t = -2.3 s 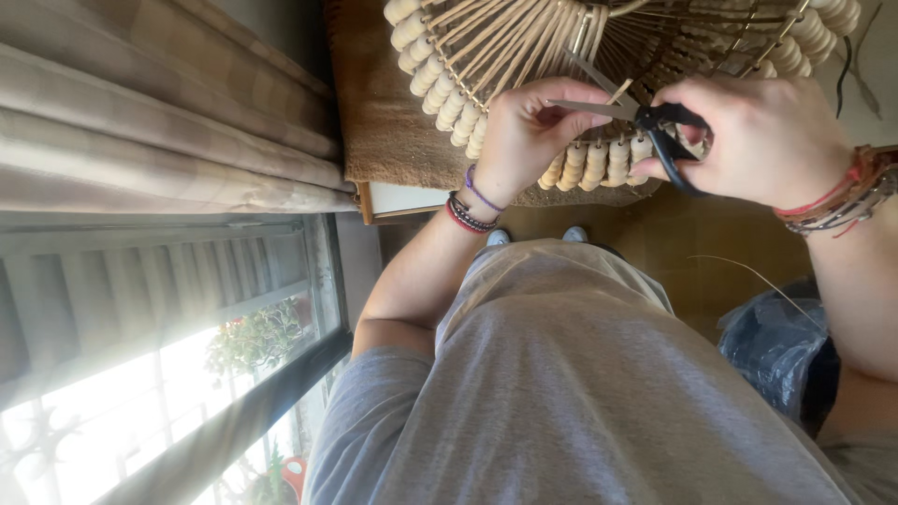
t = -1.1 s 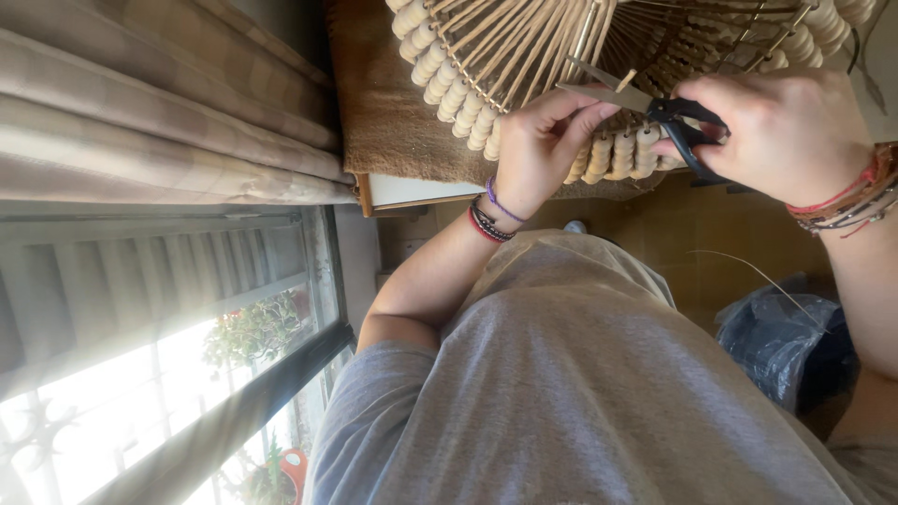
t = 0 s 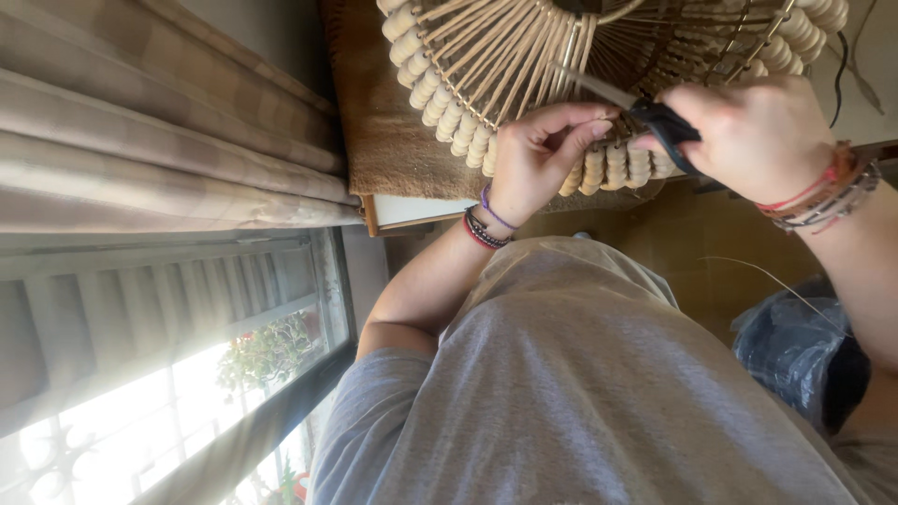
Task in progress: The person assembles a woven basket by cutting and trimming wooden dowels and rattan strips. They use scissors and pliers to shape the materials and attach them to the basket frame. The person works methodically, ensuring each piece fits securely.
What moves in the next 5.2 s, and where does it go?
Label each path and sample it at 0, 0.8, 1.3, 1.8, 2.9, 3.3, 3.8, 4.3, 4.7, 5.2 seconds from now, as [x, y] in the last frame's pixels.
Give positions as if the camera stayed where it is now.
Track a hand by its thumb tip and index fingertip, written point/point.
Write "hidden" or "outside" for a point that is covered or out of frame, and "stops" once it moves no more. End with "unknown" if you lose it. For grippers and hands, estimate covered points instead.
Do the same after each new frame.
woven basket with wooden beads: [603, 49] [608, 24] [629, 0] outside outside outside outside [477, 14] [505, 2] [495, 4]
black-handled scissors: [638, 108] [678, 180] hidden hidden [657, 144] stops
black binder clip: hidden hidden hidden hidden hidden hidden [714, 9] [650, 87] [678, 56] [638, 42]
left hand: [603, 129]/[608, 112] [624, 102]/[632, 102] [615, 116]/[615, 112] [596, 116]/[600, 104] [483, 83]/[488, 73] [501, 72]/[501, 64] [535, 60]/[537, 56] [567, 53]/[563, 53] [571, 34]/[562, 40] [534, 22]/[520, 45]
right hand: [634, 150]/[679, 110] [661, 188]/[689, 179] [771, 108]/[773, 97] [531, 25]/[604, 22] [384, 31]/[447, 3] [478, 13]/outside [558, 147]/[550, 109] [635, 99]/[652, 77] [670, 67]/[670, 65] [650, 46]/[647, 38]

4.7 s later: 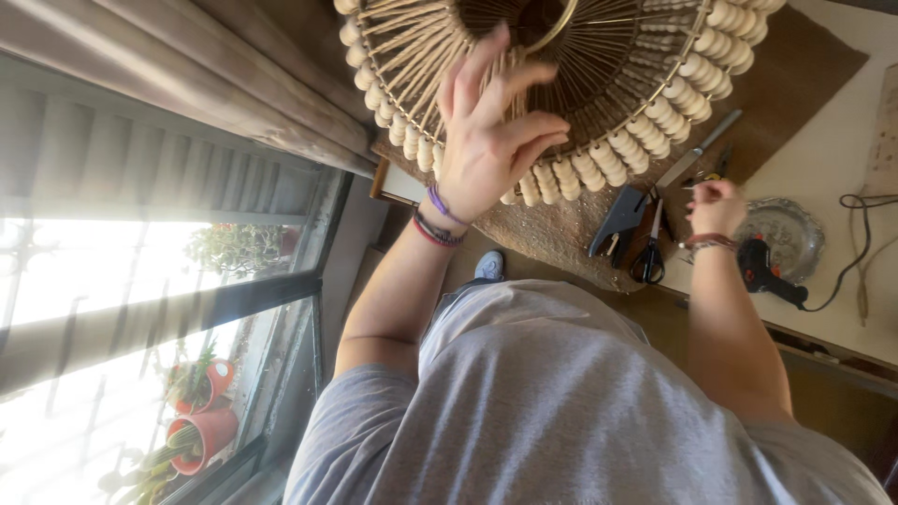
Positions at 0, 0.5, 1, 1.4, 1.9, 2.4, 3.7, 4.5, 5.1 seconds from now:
woven basket with wooden beads: [554, 63] [543, 59] [542, 64] [540, 67] [541, 73] [539, 113] stops
black-handled scissors: [652, 245] [652, 245] [652, 245] [652, 245] [652, 245] [652, 245] [652, 245] [655, 238] [769, 234]
black binder clip: [706, 180] [623, 165] [547, 140] [534, 139] [547, 148] [537, 147] stops
tan paper cord strip: hidden hidden hidden hidden hidden hidden hidden [629, 209] [716, 222]
left hand: [572, 129]/[562, 129] [547, 102]/[527, 114] [553, 106]/[533, 114] [554, 105]/[538, 115] [557, 110]/[542, 121] [553, 138]/[572, 93] [615, 243]/[610, 244] [633, 218]/[628, 217] [716, 232]/[730, 206]
right hand: [699, 184]/[699, 182] [646, 169]/[645, 162] [569, 153]/[570, 128] [552, 151]/[563, 136] [549, 171]/[577, 145] [583, 200]/[600, 150] [683, 282]/[681, 275] [645, 267]/[658, 255] [745, 263]/[729, 244]

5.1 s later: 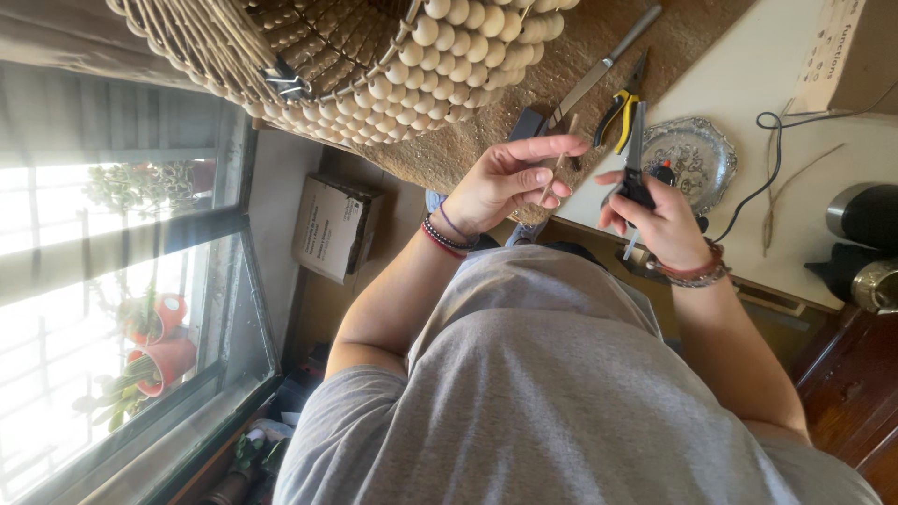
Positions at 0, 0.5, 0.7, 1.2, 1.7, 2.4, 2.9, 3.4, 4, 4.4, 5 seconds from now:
black-handled scissors: [633, 171] [626, 251] [615, 245] [607, 239] [604, 226] [569, 192] [589, 193] stops
tan paper cord strip: [558, 161] [577, 196] [584, 218] [591, 233] [587, 219] [591, 151] [605, 167] [620, 208] [609, 250] stops
left hand: [556, 174]/[577, 141] [561, 210]/[601, 173] [576, 231]/[613, 199] [591, 244]/[626, 215] [581, 227]/[613, 200] [587, 149]/[608, 119] [602, 158]/[601, 143] [604, 194]/[608, 184] [596, 234]/[592, 255] [595, 260]/[593, 266] [602, 271]/[598, 254]
right hand: [611, 204]/[598, 182] [636, 298]/[602, 262] [616, 304]/[621, 274] [594, 292]/[614, 266] [586, 266]/[599, 254] [584, 215]/[588, 194] [602, 179]/[608, 170] [631, 211]/[638, 207] [627, 252]/[628, 249] [626, 255]/[628, 249] [628, 231]/[638, 275]

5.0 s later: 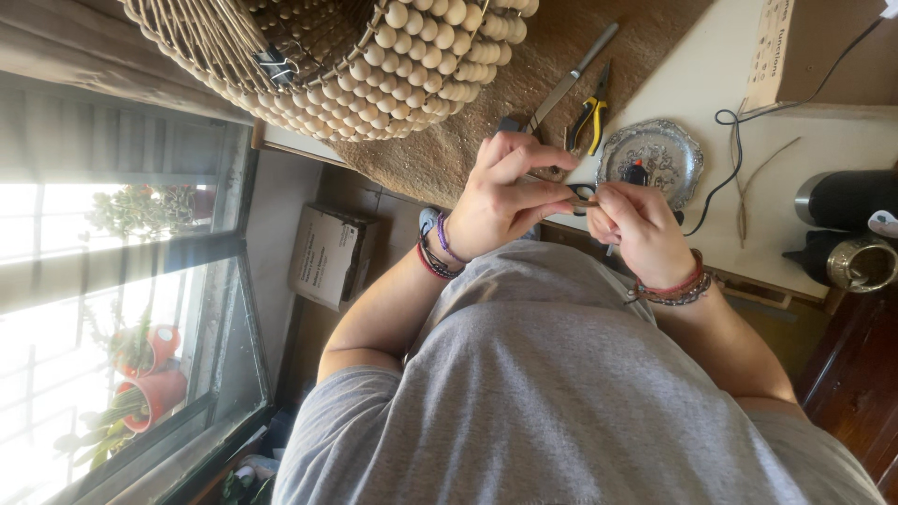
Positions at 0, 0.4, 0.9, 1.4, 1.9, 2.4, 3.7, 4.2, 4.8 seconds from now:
tan paper cord strip: [584, 205] [580, 200] [572, 202] [563, 200] [560, 216] [553, 209] [356, 264] [319, 293] [310, 301]
left hand: [576, 210]/[572, 198] [572, 204]/[572, 195] [554, 210]/[565, 199] [556, 202]/[543, 205] [554, 215]/[539, 219] [550, 207]/[539, 212] [337, 273]/[337, 274] [293, 297]/[298, 284] [292, 313]/[294, 298]
right hand: [601, 187]/[615, 230] [598, 184]/[613, 232] [594, 185]/[597, 233] [553, 208]/[575, 188] [568, 202]/[565, 227] [556, 217]/[565, 201] [376, 247]/[390, 285] [338, 293]/[343, 285] [329, 300]/[336, 297]

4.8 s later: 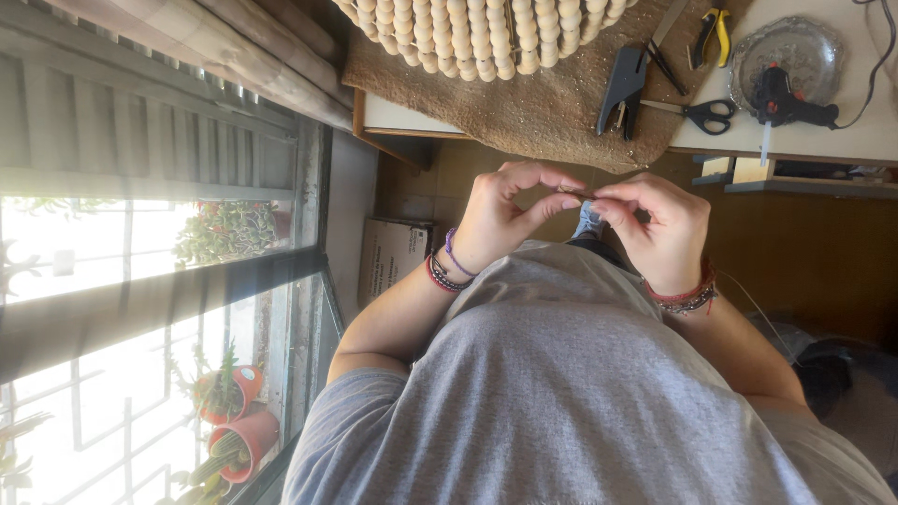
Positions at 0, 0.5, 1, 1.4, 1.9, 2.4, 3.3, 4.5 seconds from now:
tan paper cord strip: [582, 195] [574, 190] [572, 187] [574, 188] [568, 180] [587, 183] [746, 63] [772, 15]
left hand: [580, 202]/[579, 186] [574, 189]/[580, 170] [581, 195]/[573, 180] [574, 186]/[563, 185] [577, 190]/[559, 186] [588, 185]/[581, 194] [795, 63]/[762, 61] [774, 5]/[763, 19]
right hand: [591, 197]/[597, 194] [594, 193]/[589, 204] [587, 189]/[586, 194] [586, 180]/[586, 183] [579, 173]/[578, 175] [580, 195]/[598, 181] [746, 75]/[747, 80] [765, 26]/[766, 23]

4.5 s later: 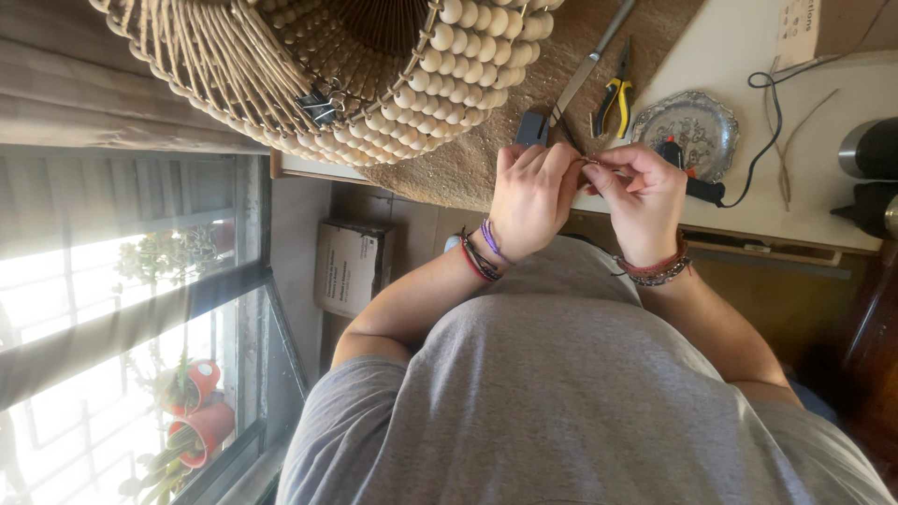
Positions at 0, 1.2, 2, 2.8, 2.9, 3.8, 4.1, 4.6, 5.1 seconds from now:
tan paper cord strip: [588, 163] [560, 164] [573, 141] [591, 159] [586, 163] [582, 177] [580, 198] [569, 185] [568, 204]
short tan cord offcut: hidden hidden [604, 121] [600, 97] stops
left hand: [580, 162]/[574, 171] [547, 157]/[539, 166] [563, 141]/[562, 149] [575, 141]/[581, 163] [574, 146]/[581, 178] [584, 190]/[574, 196] [580, 210]/[568, 224] [568, 191]/[573, 199] [559, 190]/[570, 235]
right hand: [589, 166]/[592, 161] [565, 183]/[567, 181] [606, 128]/[613, 125] [599, 150]/[594, 163] [597, 156]/[594, 167] [611, 152]/[601, 168] [584, 166]/[597, 192] [582, 170]/[576, 176] [582, 167]/[584, 185]

